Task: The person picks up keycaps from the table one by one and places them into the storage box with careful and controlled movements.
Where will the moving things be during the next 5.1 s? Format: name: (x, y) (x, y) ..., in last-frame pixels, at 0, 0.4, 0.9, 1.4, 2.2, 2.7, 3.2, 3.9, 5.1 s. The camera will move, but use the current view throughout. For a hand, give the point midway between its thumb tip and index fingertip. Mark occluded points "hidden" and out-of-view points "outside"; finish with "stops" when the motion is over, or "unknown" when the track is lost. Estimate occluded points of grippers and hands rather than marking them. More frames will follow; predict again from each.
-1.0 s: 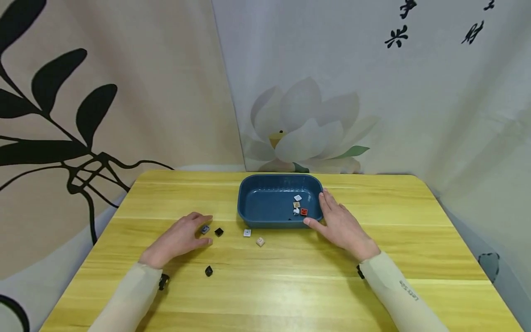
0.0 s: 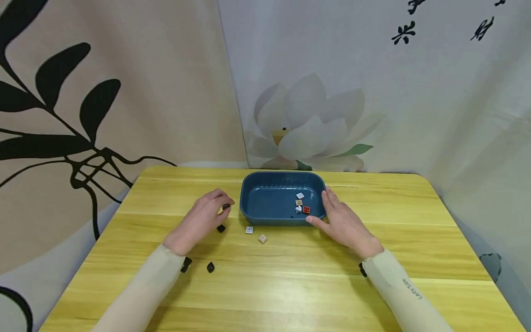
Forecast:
gray keycap: (226, 207) hidden hidden hidden hidden (267, 205) stops
left hand: (227, 208) (250, 199) (265, 200) (269, 201) (269, 197) (248, 189) (231, 196) (231, 218) (222, 231)

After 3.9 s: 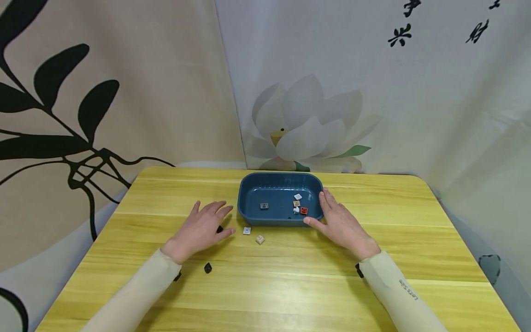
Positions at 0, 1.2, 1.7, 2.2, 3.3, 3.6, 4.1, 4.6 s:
black keycap: (219, 230) (221, 230) (222, 226) (232, 216) hidden hidden (280, 202) (279, 204)
left hand: (228, 219) (220, 231) (222, 227) (233, 217) (273, 199) (278, 199) (278, 204) (278, 205)

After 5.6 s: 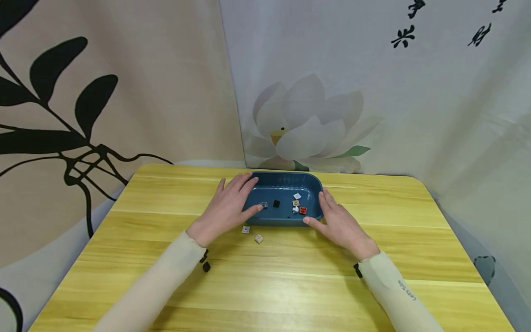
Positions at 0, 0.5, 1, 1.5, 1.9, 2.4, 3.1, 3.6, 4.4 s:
left hand: (255, 194) (239, 211) (226, 229) (225, 252) (218, 265) (210, 268) (211, 259) (226, 242) (252, 213)

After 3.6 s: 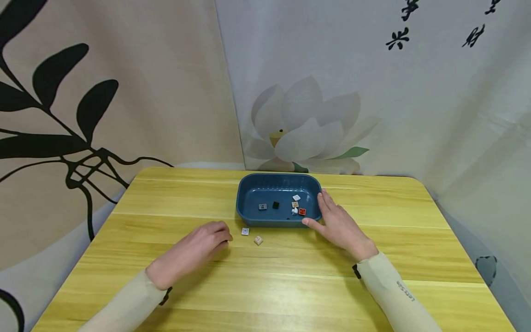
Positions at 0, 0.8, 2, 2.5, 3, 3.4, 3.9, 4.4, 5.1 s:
left hand: (225, 243) (251, 214) (268, 193) (268, 194) (270, 186) (259, 187) (244, 198) (235, 214) (239, 238)

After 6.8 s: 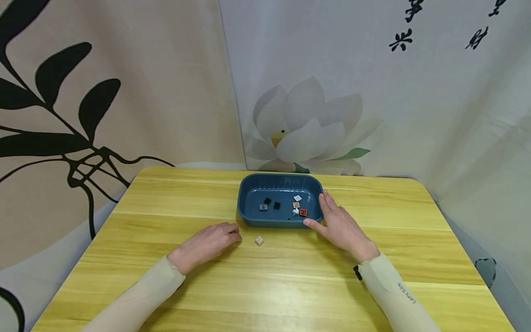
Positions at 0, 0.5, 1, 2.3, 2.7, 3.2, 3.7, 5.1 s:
left hand: (230, 239) (231, 236) (243, 232) (268, 207) (270, 209) (270, 209) (274, 208) (269, 254)

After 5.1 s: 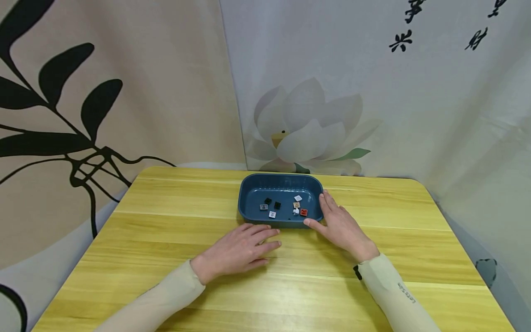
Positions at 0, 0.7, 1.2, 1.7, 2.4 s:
left hand: (270, 253) (262, 248) (253, 246) (249, 248) (258, 228)

